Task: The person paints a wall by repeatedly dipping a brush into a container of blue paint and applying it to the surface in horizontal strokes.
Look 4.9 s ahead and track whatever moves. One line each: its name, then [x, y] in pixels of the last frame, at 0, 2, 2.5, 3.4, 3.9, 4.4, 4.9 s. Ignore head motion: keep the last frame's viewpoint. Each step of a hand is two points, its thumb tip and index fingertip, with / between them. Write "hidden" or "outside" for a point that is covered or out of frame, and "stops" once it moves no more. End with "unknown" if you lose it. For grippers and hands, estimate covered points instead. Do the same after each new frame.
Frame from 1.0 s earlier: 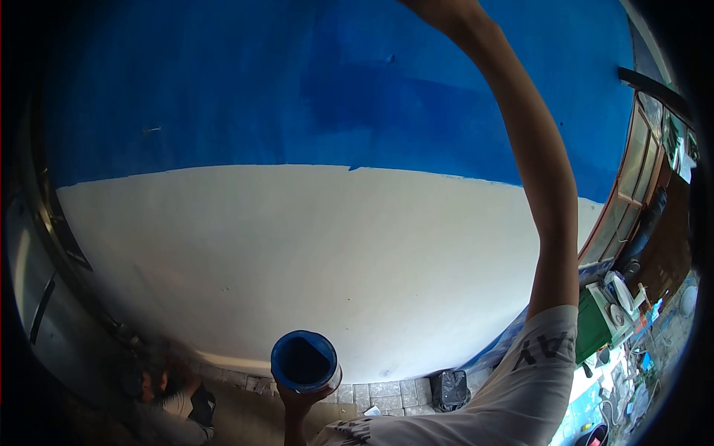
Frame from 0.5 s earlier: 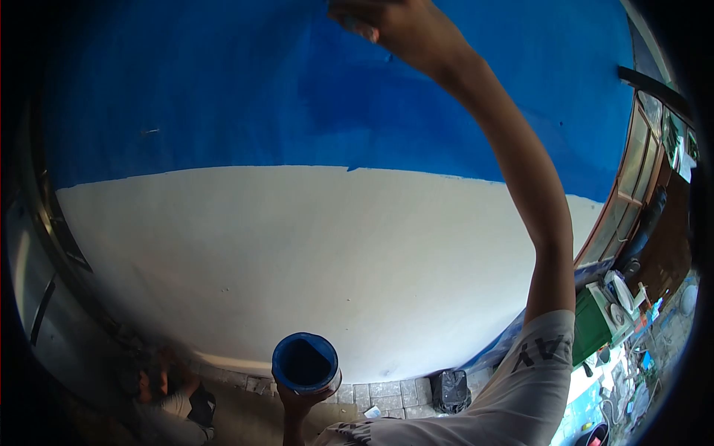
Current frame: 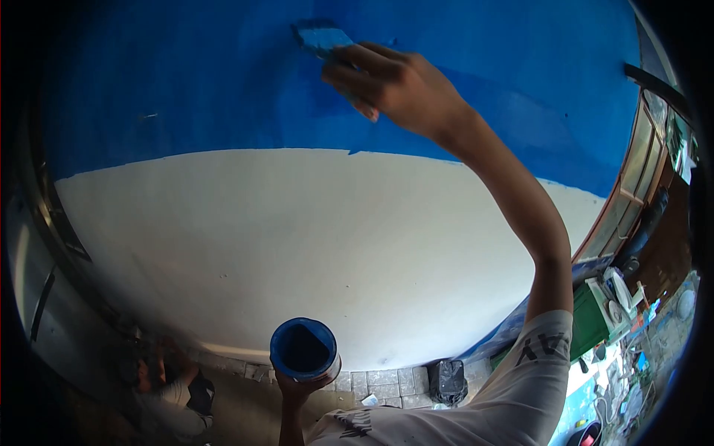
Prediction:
open can of blue paint: [305, 350] hidden hidden [291, 350] [292, 342] hidden hidden
paintbrush with orange-tipped handle: [338, 51] [408, 113] [425, 128] [367, 127] [348, 127] [331, 155] [424, 146]
right hand: [346, 105]/[345, 101] [407, 120]/[405, 106] [414, 142]/[422, 123] [371, 127]/[374, 125] [355, 130]/[360, 128] [331, 168]/[334, 152] [414, 152]/[418, 143]

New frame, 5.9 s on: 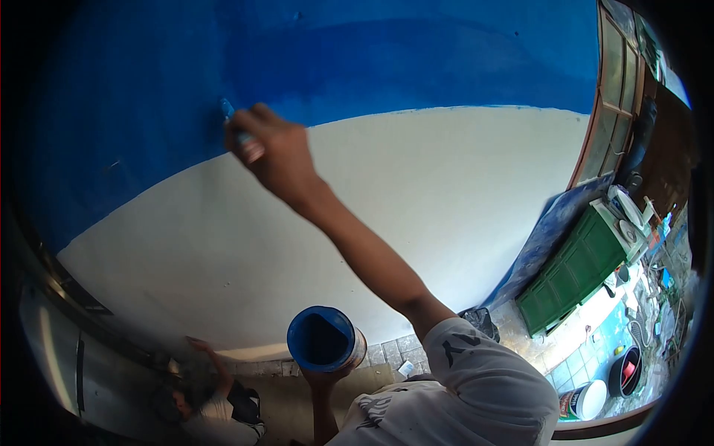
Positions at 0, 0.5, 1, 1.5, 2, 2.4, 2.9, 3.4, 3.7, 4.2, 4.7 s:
open can of blue paint: hidden hidden hidden hidden hidden [432, 270] [456, 257] [470, 252] [471, 255] [461, 261] [469, 254]
paintbrush with orange-tipped handle: [235, 124] [373, 90] [304, 98] [509, 57] [530, 57] [583, 81] [577, 79] [553, 62] [582, 77] [519, 80] [560, 91]
right hand: [240, 138]/[241, 133] [366, 92]/[366, 82] [302, 91]/[303, 94] [522, 51]/[516, 49] [541, 49]/[536, 51] [586, 75]/[583, 74] [584, 75]/[580, 73] [558, 57]/[551, 56] [590, 74]/[585, 72] [517, 79]/[518, 76] [554, 87]/[556, 89]

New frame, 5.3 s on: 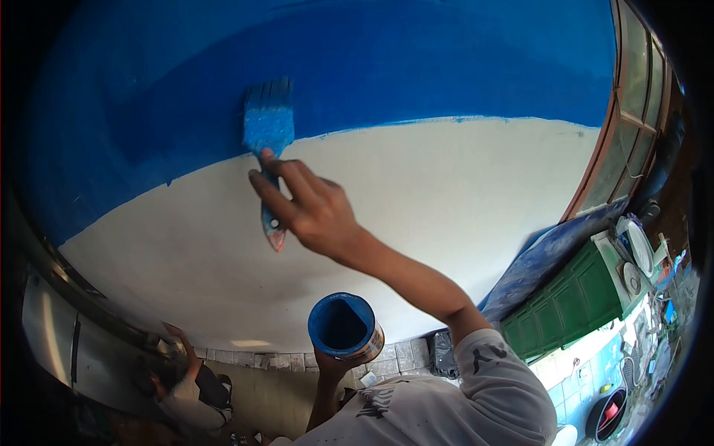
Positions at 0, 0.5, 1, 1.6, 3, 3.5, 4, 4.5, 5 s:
open can of blue paint: [345, 328] [305, 332] [263, 347] [265, 349] [231, 354] [228, 349] [229, 343] [226, 348] [215, 321]
paintbrush with orange-tipped handle: [269, 154] [260, 159] [341, 130] [364, 131] [187, 147] [116, 190] stops
left hand: [369, 356]/[334, 322] [323, 367]/[297, 328] [150, 357]/[152, 322] [131, 358]/[138, 332] [112, 360]/[117, 337] [244, 379]/[215, 339] [241, 373]/[220, 333] [239, 378]/[216, 335] [234, 358]/[197, 315]
right hand: [277, 198]/[261, 173] [261, 189]/[250, 152] [327, 136]/[331, 125] [355, 127]/[363, 111] [176, 140]/[191, 129] [115, 189]/[112, 182] [127, 198]/[118, 191] [119, 202]/[122, 191] [125, 197]/[126, 184]

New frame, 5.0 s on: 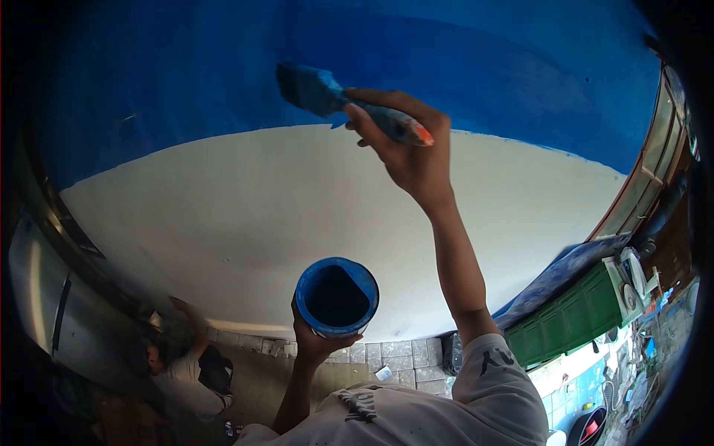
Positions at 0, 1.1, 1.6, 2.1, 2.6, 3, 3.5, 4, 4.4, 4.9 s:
open can of blue paint: [337, 298] [350, 325] [332, 320] [289, 304] [285, 308] [285, 305] [295, 303] [288, 301] [296, 299] [305, 311]
paintbrush with orange-tipped handle: [348, 104] [411, 111] [407, 108] [338, 118] [252, 147] [265, 130] [298, 124] [412, 134] [259, 143] [275, 146]
left hand: [359, 340]/[310, 291] [378, 359]/[323, 321] [348, 356]/[309, 307] [299, 340]/[273, 291] [288, 342]/[273, 293] [287, 339]/[274, 295] [296, 337]/[288, 294] [292, 335]/[281, 294] [297, 333]/[287, 292] [306, 344]/[298, 304]
right hand: [358, 113]/[360, 98] [412, 103]/[411, 108] [421, 103]/[415, 101] [348, 117]/[353, 113] [260, 148]/[269, 138] [257, 153]/[254, 129] [294, 138]/[290, 118] [407, 125]/[411, 126] [251, 161]/[253, 152] [263, 167]/[259, 152]

